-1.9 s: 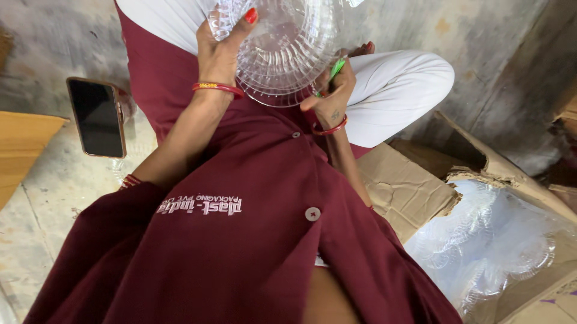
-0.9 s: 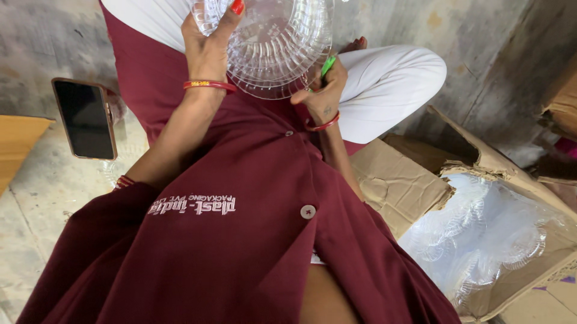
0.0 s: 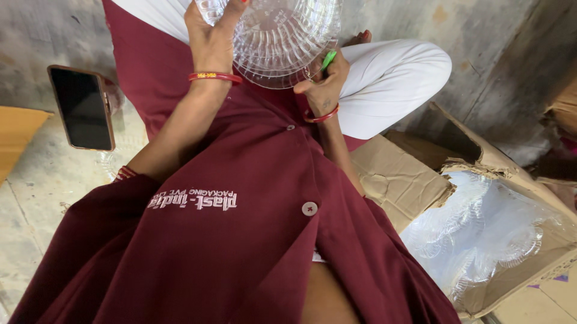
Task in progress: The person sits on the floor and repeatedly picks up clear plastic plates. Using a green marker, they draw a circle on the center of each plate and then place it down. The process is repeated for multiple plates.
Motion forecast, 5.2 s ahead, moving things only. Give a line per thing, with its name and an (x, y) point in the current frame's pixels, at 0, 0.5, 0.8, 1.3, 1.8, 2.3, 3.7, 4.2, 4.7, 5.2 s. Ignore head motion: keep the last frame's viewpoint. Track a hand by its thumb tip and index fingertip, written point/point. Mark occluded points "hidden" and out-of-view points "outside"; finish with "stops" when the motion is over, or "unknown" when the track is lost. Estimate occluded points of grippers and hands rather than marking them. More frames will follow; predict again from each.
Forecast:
green utility knife: (328, 60) (322, 65) (324, 62) (330, 57) (323, 59) hidden (251, 32) (280, 72) (275, 71) (281, 93)
stack of clear plastic plates: (275, 27) (273, 22) (273, 20) (274, 16) (270, 18) (275, 26) (177, 71) stops
single clear plastic plate: hidden hidden hidden hidden hidden hidden (171, 52) (238, 103) (244, 109) (249, 122)
left hand: outside outside outside outside outside (251, 0)/outside (127, 30)/(116, 14) (221, 63)/(238, 43) (237, 75)/(253, 57) (242, 87)/(257, 73)
right hand: (300, 90)/(317, 65) (299, 82)/(316, 72) (300, 84)/(314, 66) (300, 77)/(318, 62) (292, 84)/(313, 66) (371, 44)/(350, 57) (255, 24)/(244, 19) (282, 56)/(272, 70) (279, 67)/(265, 63) (286, 75)/(283, 103)

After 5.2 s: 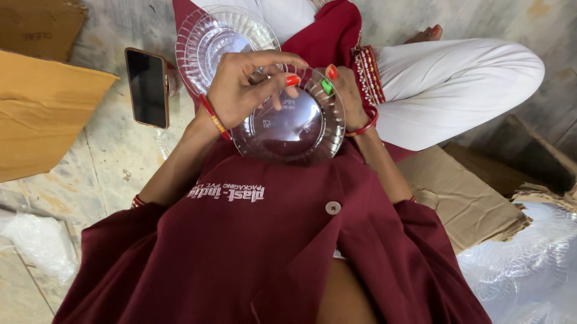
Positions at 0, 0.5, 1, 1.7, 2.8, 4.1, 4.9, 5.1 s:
green utility knife: (326, 86) (333, 103) (317, 75) (341, 108) (328, 108) (315, 89) (305, 86) (327, 109)
single clear plastic plate: (288, 113) (288, 119) (280, 107) (263, 108) (252, 103) (251, 104) (269, 118) (246, 107)
left hand: (285, 76)/(303, 62) (285, 80)/(298, 62) (270, 68)/(285, 49) (243, 66)/(255, 46) (221, 69)/(231, 47) (219, 74)/(222, 51) (242, 87)/(251, 68) (218, 77)/(224, 55)
right hand: (333, 67)/(328, 98) (325, 98)/(329, 105) (323, 56)/(317, 89) (348, 86)/(345, 110) (331, 84)/(332, 112) (316, 70)/(323, 101) (305, 65)/(311, 97) (325, 86)/(330, 111)

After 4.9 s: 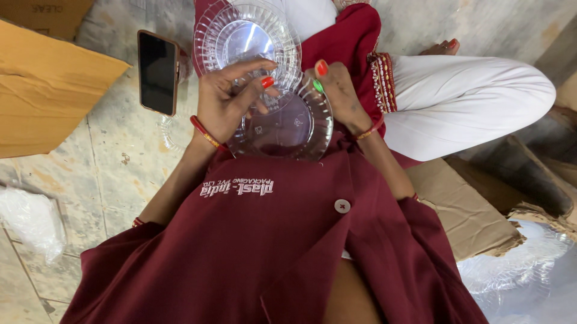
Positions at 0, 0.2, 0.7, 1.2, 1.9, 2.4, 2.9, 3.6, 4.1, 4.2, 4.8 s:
green utility knife: (318, 86) (339, 112) (302, 64) (317, 88) (325, 50) (331, 78) (325, 75) (351, 98) (313, 68) (315, 71) (352, 82)
single clear plastic plate: (279, 115) (259, 102) (265, 100) (274, 111) (290, 83) (290, 103) (283, 103) (271, 98) (282, 104) (283, 105) (272, 103)
left hand: (257, 82)/(269, 64) (234, 69)/(243, 48) (240, 67)/(246, 47) (254, 76)/(262, 58) (269, 50)/(270, 33) (306, 53)/(318, 51) (292, 53)/(306, 52) (280, 46)/(292, 44) (289, 53)/(301, 50) (289, 56)/(301, 53) (270, 50)/(284, 46)
right hand: (321, 65)/(322, 98) (340, 89)/(340, 113) (308, 42)/(313, 76) (321, 67)/(322, 97) (330, 53)/(323, 73) (342, 55)/(322, 90) (329, 56)/(327, 90) (349, 74)/(351, 103) (316, 47)/(318, 82) (315, 50)/(318, 84) (351, 61)/(357, 93)

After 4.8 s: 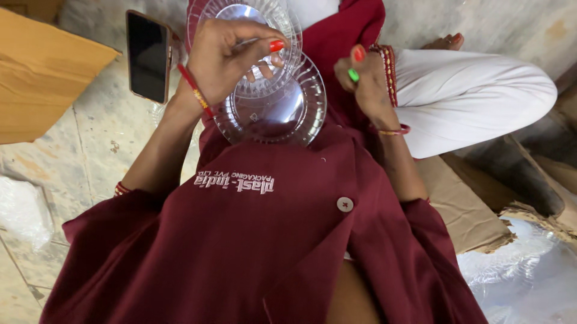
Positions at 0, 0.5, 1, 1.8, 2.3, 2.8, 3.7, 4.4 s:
green utility knife: (353, 76) (311, 61) (339, 87) (319, 68) (310, 67) (322, 84) (319, 94) hidden
single clear plastic plate: (270, 96) (275, 95) (258, 89) (263, 93) (271, 97) (277, 104) (256, 96) (251, 37)
left hand: (270, 40)/(284, 36) (280, 45)/(294, 43) (261, 35)/(274, 29) (258, 40)/(270, 33) (267, 49)/(282, 44) (277, 59)/(292, 55) (244, 41)/(257, 34) (217, 25)/outside
right hand: (353, 54)/(357, 86) (312, 41)/(317, 74) (338, 64)/(346, 89) (325, 45)/(331, 82) (316, 45)/(319, 80) (328, 67)/(330, 95) (328, 74)/(326, 97) (361, 33)/(351, 48)

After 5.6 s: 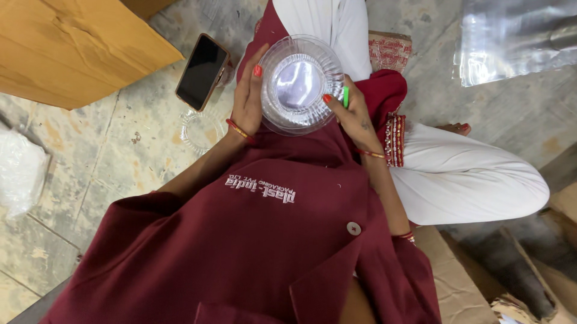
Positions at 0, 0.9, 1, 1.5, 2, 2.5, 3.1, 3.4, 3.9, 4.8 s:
green utility knife: (345, 96) (342, 98) (339, 97) (342, 95) (403, 117) (406, 140) (462, 161) (426, 137) (430, 140) (438, 132)
stack of clear plastic plates: (300, 85) (295, 84) (293, 87) (291, 88) (288, 83) stops
single clear plastic plate: (302, 81) (295, 74) (287, 66) outside (344, 108) (347, 125) (401, 101) (419, 113) (410, 120) (420, 115)
left hand: (261, 71)/(265, 47) (261, 56)/(265, 39) (252, 44)/(253, 30) outside (339, 58)/(358, 43) (348, 81)/(355, 71) (358, 96)/(392, 82) (387, 99)/(421, 95) (394, 118)/(422, 114) (405, 118)/(427, 104)
right hand: (325, 98)/(325, 76) (322, 98)/(325, 76) (320, 97)/(325, 74) (330, 88)/(338, 70) (404, 106)/(392, 86) (407, 126)/(395, 110) (498, 165)/(481, 137) (447, 131)/(429, 125) (435, 133)/(422, 134) (411, 138)/(435, 120)

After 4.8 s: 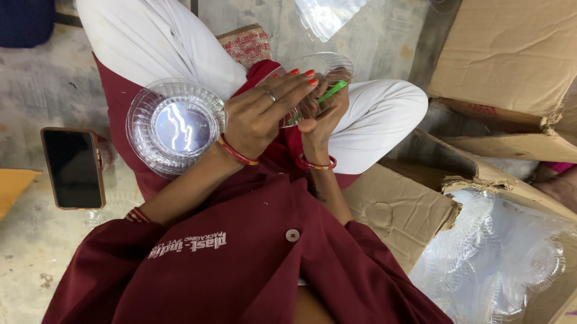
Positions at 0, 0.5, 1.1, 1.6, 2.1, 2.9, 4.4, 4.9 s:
green utility knife: (330, 93) (327, 90) (315, 96) (353, 103) (349, 101) (324, 73) (315, 79) (295, 90)
single clear plastic plate: (308, 90) (305, 83) (305, 81) (287, 75) (284, 73) (290, 77) (290, 64) (196, 115)
left hand: (299, 100)/(308, 80) (288, 93)/(306, 68) (288, 92)/(302, 65) (271, 74)/(268, 28) (266, 73)/(269, 39) (268, 78)/(280, 45) (265, 76)/(287, 53) (163, 100)/(159, 73)
right hand: (314, 111)/(322, 84) (296, 120)/(312, 83) (290, 109)/(301, 90) (335, 86)/(339, 93) (327, 82)/(337, 89) (325, 77)/(321, 54) (314, 79)/(304, 82) (280, 88)/(279, 66)

